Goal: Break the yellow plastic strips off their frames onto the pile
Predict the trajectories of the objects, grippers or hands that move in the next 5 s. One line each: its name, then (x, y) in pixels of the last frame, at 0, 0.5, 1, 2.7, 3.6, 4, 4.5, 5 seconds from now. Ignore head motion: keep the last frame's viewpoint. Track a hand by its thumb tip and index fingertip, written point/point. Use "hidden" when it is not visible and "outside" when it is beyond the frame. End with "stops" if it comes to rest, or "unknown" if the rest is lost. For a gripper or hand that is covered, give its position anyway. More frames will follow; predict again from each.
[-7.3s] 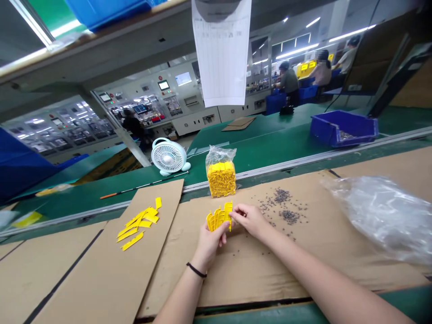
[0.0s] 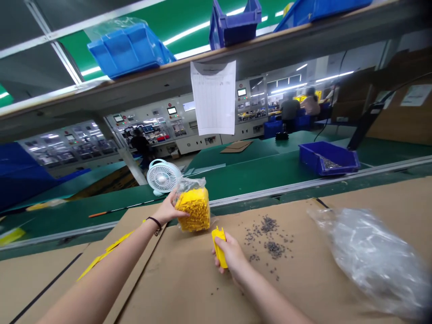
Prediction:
bunch of yellow plastic strips: (220, 247) (222, 248) (222, 248) (226, 252) (222, 253) (232, 239) (233, 235) (230, 238)
handful of yellow plastic strips: hidden hidden hidden (181, 197) (181, 221) (209, 241) (208, 245) (207, 245)
clear bag of yellow strips: (193, 207) (182, 220) (184, 222) (185, 217) stops
left hand: (190, 213)/(181, 185) (165, 184)/(164, 176) (194, 202)/(184, 204) (186, 202)/(182, 199) (185, 216)/(191, 211) (215, 239)/(221, 232) (212, 238)/(214, 233) (211, 238)/(214, 234)
right hand: (213, 235)/(216, 238) (215, 236)/(217, 239) (215, 236)/(218, 239) (220, 231)/(222, 238) (210, 241)/(210, 250) (216, 234)/(221, 233) (220, 229)/(225, 226) (220, 237)/(225, 234)

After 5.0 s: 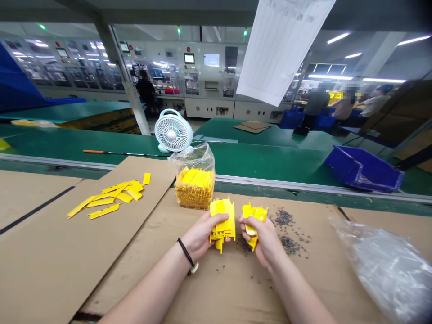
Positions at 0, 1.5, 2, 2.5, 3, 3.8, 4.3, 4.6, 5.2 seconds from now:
bunch of yellow plastic strips: (254, 222) (248, 229) (250, 231) (248, 246) (246, 241) (243, 228) (255, 228) (254, 226) (243, 244)
handful of yellow plastic strips: (222, 221) (222, 222) (223, 222) (223, 230) (214, 218) (218, 226) (224, 221) (221, 220) (212, 216)
left hand: (229, 216)/(230, 212) (239, 229)/(231, 215) (236, 225)/(231, 214) (228, 250)/(226, 231) (231, 223)/(226, 215) (231, 220)/(230, 216) (237, 226)/(230, 209) (235, 228)/(231, 219) (229, 223)/(223, 214)
right hand: (242, 218)/(246, 216) (233, 219)/(239, 220) (236, 220)/(237, 222) (239, 225)/(233, 239) (241, 244)/(230, 227) (236, 230)/(233, 226) (251, 207)/(242, 210) (242, 218)/(242, 218) (231, 253)/(226, 237)

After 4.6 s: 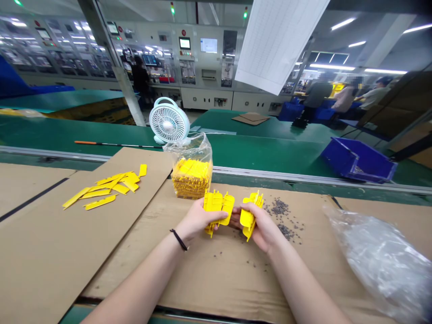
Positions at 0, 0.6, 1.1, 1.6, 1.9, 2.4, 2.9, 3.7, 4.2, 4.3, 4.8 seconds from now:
bunch of yellow plastic strips: (250, 215) (239, 232) (249, 216) (244, 233) (243, 230) (244, 219) (243, 229) (253, 217) (242, 248) (235, 242) (249, 218)
handful of yellow plastic strips: (217, 210) (209, 206) (219, 213) (219, 215) (210, 205) (222, 219) (222, 217) (217, 214) (215, 223) (214, 208) (216, 208)
left hand: (232, 216)/(227, 208) (226, 212)/(220, 204) (235, 216)/(231, 212) (230, 239)/(224, 215) (222, 201)/(218, 200) (231, 213)/(234, 214) (233, 220)/(235, 217) (229, 211)/(230, 214) (224, 248)/(227, 231) (228, 222)/(229, 204) (230, 208)/(228, 204)
right hand: (239, 207)/(238, 207) (227, 240)/(223, 226) (232, 210)/(235, 209) (233, 235)/(223, 227) (236, 240)/(227, 223) (232, 210)/(233, 207) (233, 214)/(231, 218) (245, 214)/(241, 199) (230, 250)/(219, 246) (227, 249)/(215, 238) (234, 207)/(242, 205)

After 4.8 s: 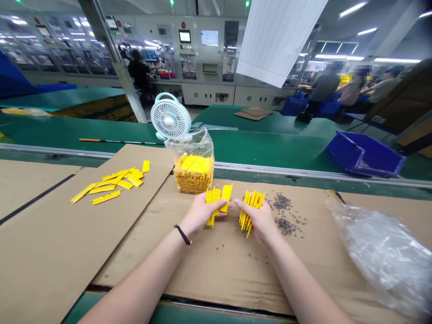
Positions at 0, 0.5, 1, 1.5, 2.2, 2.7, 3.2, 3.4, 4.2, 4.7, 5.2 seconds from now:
bunch of yellow plastic strips: (250, 212) (244, 215) (242, 221) (250, 213) (244, 224) (247, 222) (238, 219) (241, 217) (242, 224) (235, 223) (228, 210)
handful of yellow plastic strips: (217, 202) (219, 206) (220, 214) (214, 206) (224, 238) (222, 232) (205, 211) (209, 213) hidden hidden hidden
left hand: (232, 202)/(230, 199) (232, 205)/(231, 203) (231, 210)/(233, 213) (220, 199)/(224, 189) (224, 251)/(235, 201) (222, 238)/(229, 196) (228, 200)/(225, 196) (232, 206)/(230, 201) (249, 240)/(263, 222) (247, 252)/(239, 193) unknown
right hand: (235, 201)/(243, 200) (242, 197)/(237, 202) (235, 207)/(230, 206) (239, 207)/(241, 194) (233, 220)/(231, 215) (235, 226)/(240, 217) (229, 219)/(234, 209) (230, 214)/(231, 204) (232, 215)/(226, 212) (227, 231)/(228, 220) (218, 216)/(229, 194)

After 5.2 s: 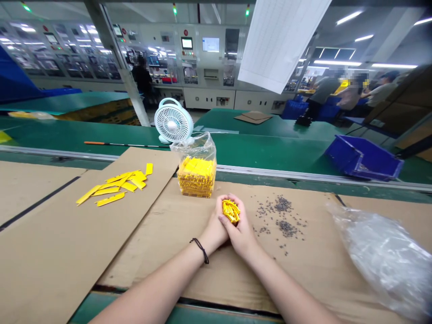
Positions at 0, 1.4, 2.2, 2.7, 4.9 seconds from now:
bunch of yellow plastic strips: (231, 212) (211, 197) (222, 202) (222, 201) outside
right hand: (220, 217)/(231, 196) (227, 248)/(224, 252) (241, 203)/(240, 206) (235, 206)/(239, 212) (237, 220)/(236, 216)

